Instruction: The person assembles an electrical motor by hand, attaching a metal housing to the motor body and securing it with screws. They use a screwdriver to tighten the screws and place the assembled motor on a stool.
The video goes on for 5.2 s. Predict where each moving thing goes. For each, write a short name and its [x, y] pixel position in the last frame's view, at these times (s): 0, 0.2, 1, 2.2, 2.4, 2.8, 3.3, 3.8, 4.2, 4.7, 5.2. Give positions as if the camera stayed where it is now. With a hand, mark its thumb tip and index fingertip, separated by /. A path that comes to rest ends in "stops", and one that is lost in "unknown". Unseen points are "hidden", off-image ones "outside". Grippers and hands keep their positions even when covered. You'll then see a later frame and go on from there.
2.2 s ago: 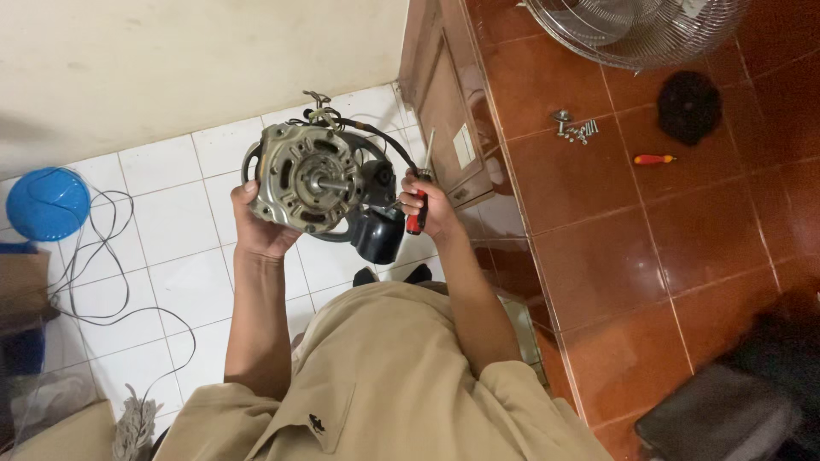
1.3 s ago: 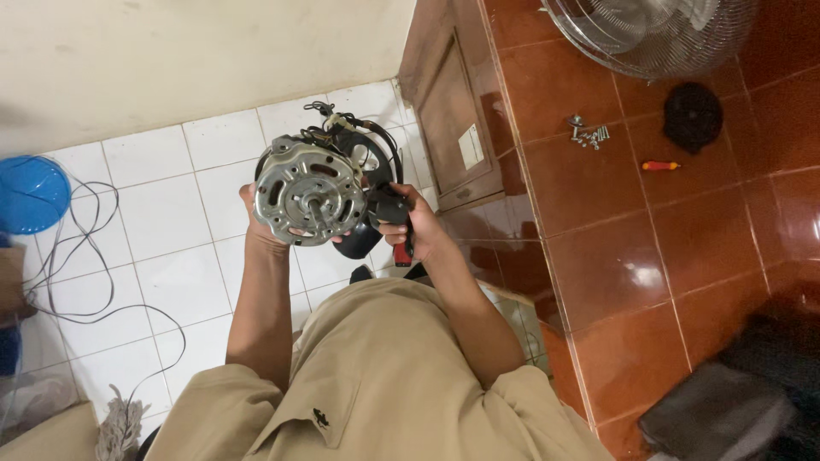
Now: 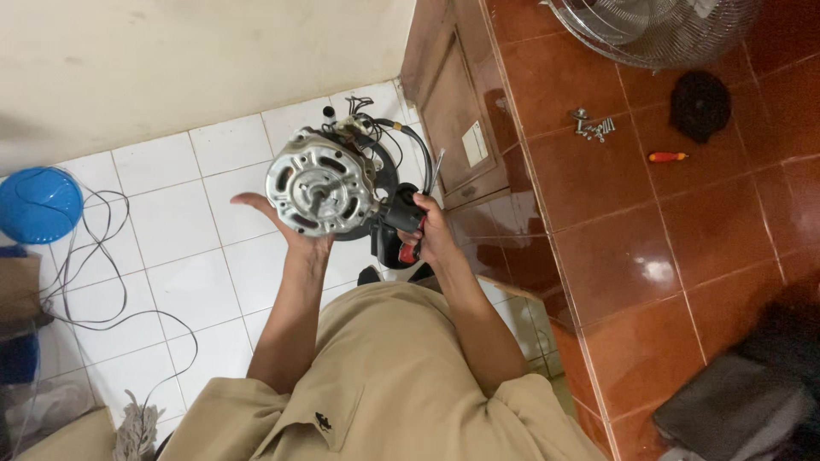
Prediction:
silver fan motor with cable: [320, 186] [336, 179] [333, 160] [331, 217] [337, 222] [347, 211] [310, 185] [270, 181] [351, 209] [428, 222] [545, 224]
black plastic housing: [391, 246] [376, 252] [376, 252] [369, 241] [382, 254] [371, 266] [355, 234] [425, 236] [433, 244] [533, 291] [617, 297]
large red-and-black screwdriver: [418, 230] [416, 229] [409, 223] [407, 182] [408, 185] [438, 177] [447, 186] [455, 196] [481, 199] [569, 245] [683, 249]
left hand: [233, 200]/[301, 151] [252, 216]/[304, 163] [305, 176]/[330, 161] [290, 209]/[326, 179] [297, 204]/[334, 177] [301, 203]/[333, 180] [254, 184]/[290, 150] [226, 185]/[273, 156] [315, 201]/[348, 188] [396, 203]/[425, 199] [512, 208]/[534, 206]
right hand: [418, 193]/[411, 215] [423, 195]/[404, 213] [378, 234]/[384, 227] [396, 152]/[406, 183] [397, 156]/[410, 181] [421, 190]/[407, 161] [358, 209]/[360, 200] [439, 177]/[441, 195] [487, 171]/[470, 194] [592, 219]/[559, 234] [718, 230]/[681, 241]

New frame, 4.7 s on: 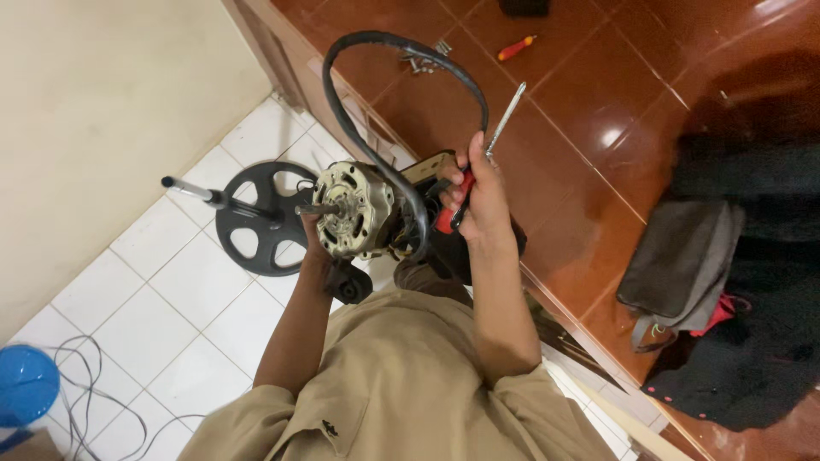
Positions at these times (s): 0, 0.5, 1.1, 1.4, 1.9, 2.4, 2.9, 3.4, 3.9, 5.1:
silver fan motor with cable: [356, 209] [436, 162] [466, 123] [457, 115] [469, 107] [490, 92] [495, 94] [505, 92] [535, 81] [535, 81]
black plastic housing: [464, 230] [529, 196] [571, 151] [572, 154] [577, 156] [594, 137] stops
large red-and-black screwdriver: [477, 169] [599, 108] [665, 61] [689, 53] [680, 43] [609, 43] [578, 55] [580, 60] [493, 89] [486, 91]
left hand: [317, 207]/[345, 188] [421, 155]/[443, 141] [473, 106]/[492, 107] [464, 98]/[480, 93] [481, 84]/[494, 86] [503, 67]/[515, 76] [504, 70]/[500, 82] [514, 70]/[502, 82] [459, 116]/[460, 118] [448, 132]/[435, 122]
right hand: [483, 136]/[464, 164] [604, 80]/[578, 106] [655, 35]/[634, 60] [660, 41]/[648, 62] [639, 53]/[644, 71] [566, 67]/[578, 58] [536, 81]/[550, 71] [537, 82]/[554, 69] [477, 111]/[481, 90] [463, 105]/[479, 76]

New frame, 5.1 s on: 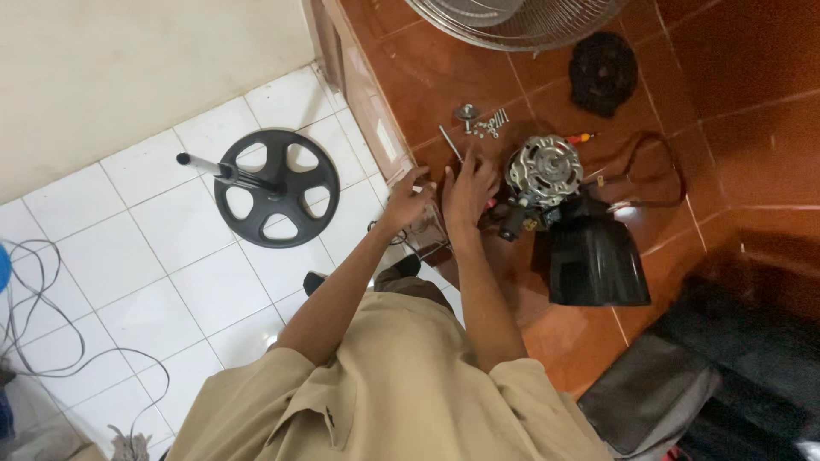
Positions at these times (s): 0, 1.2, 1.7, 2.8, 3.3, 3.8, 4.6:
large red-and-black screwdriver: [466, 166] [437, 145] stops
fan stand with round black base: [275, 188] [250, 186] [234, 183] [247, 199] [249, 190] [252, 192] [250, 184]
left hand: [430, 187]/[423, 172] [178, 187]/[176, 181] [164, 166]/[148, 151] [201, 178]/[193, 159] [189, 170]/[176, 153] [186, 175]/[172, 154] [173, 153]/[167, 134]
right hand: [448, 169]/[471, 147] [166, 153]/[172, 134] [139, 163]/[149, 154] [119, 148]/[143, 163] [125, 154]/[148, 162] [138, 159]/[156, 159] [200, 141]/[195, 148]

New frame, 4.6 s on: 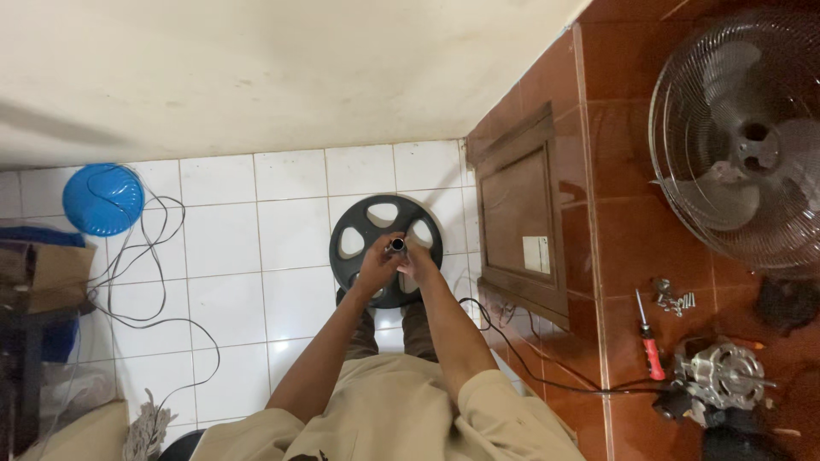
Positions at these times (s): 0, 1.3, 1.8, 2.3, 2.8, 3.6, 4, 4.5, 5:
fan stand with round black base: [386, 248] [380, 221] [370, 226] [375, 235] [381, 246] [389, 260] [388, 259] [387, 265] [394, 280]
left hand: [400, 256]/[402, 237] [386, 264]/[382, 250] [386, 251]/[381, 236] [396, 249]/[389, 236] [398, 254]/[391, 233] [391, 255]/[395, 235] [393, 264]/[397, 245] [392, 277]/[399, 260] [392, 285]/[397, 270]
right hand: [403, 233]/[394, 235] [382, 228]/[380, 239] [383, 232]/[381, 234] [387, 248]/[384, 237] [393, 249]/[390, 235] [398, 250]/[404, 230] [394, 259]/[402, 252] [395, 275]/[402, 263] [393, 286]/[399, 277]

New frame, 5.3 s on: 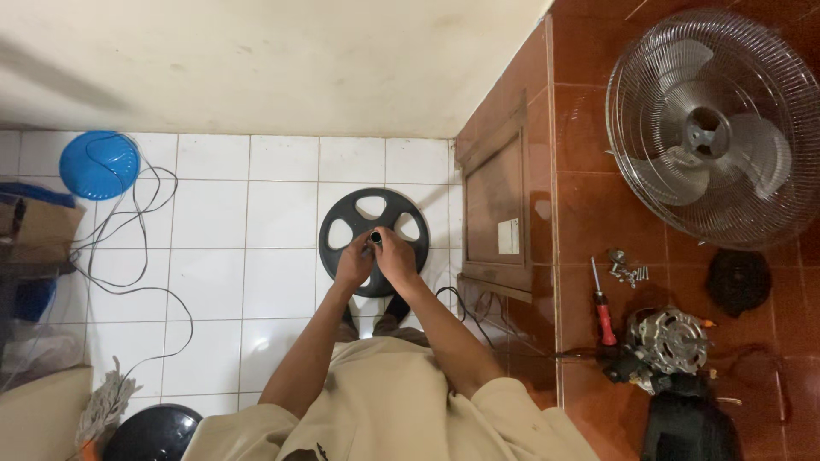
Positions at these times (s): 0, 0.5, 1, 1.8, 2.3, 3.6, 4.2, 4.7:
fan stand with round black base: [373, 241] [374, 248] [372, 251] [367, 249] [364, 253] [382, 268] [373, 240] [373, 240]
left hand: [371, 248]/[372, 229] [376, 250]/[378, 233] [379, 253]/[382, 233] [369, 252]/[372, 230] [369, 252]/[372, 230] [380, 260]/[373, 248] [477, 312]/[481, 298] [538, 348]/[545, 338]
right hand: [374, 242]/[377, 229] [385, 231]/[387, 228] [391, 231]/[390, 225] [377, 234]/[387, 223] [374, 240]/[381, 233] [381, 278]/[394, 262] [482, 309]/[485, 293] [558, 353]/[556, 334]

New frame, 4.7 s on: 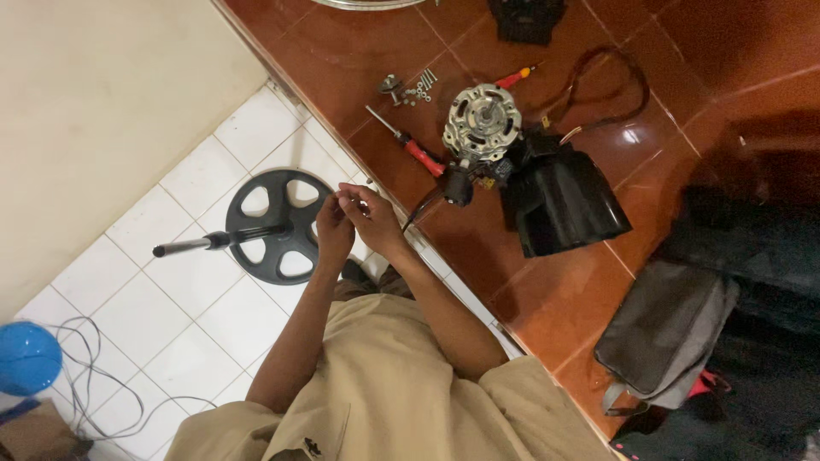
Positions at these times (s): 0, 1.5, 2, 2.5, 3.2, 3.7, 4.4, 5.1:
silver fan motor with cable: [483, 124] [483, 124] [498, 93] [492, 99] [488, 125] [478, 128] [458, 139] [452, 147]
black plastic housing: [564, 201] [564, 201] [564, 201] [564, 201] [564, 201] [564, 201] [562, 206] [549, 218]
left hand: [352, 206]/[352, 194] [493, 111]/[478, 95] [513, 79]/[496, 66] [516, 76]/[492, 73] [504, 94]/[493, 98] [484, 102]/[489, 92] [456, 112]/[479, 106] [450, 120]/[474, 111]
right hand: [344, 200]/[339, 185] [540, 107]/[541, 101] [527, 102]/[553, 94] [523, 100]/[547, 91] [518, 123]/[548, 109] [530, 121]/[547, 108] [530, 152]/[549, 129] [536, 167]/[548, 137]

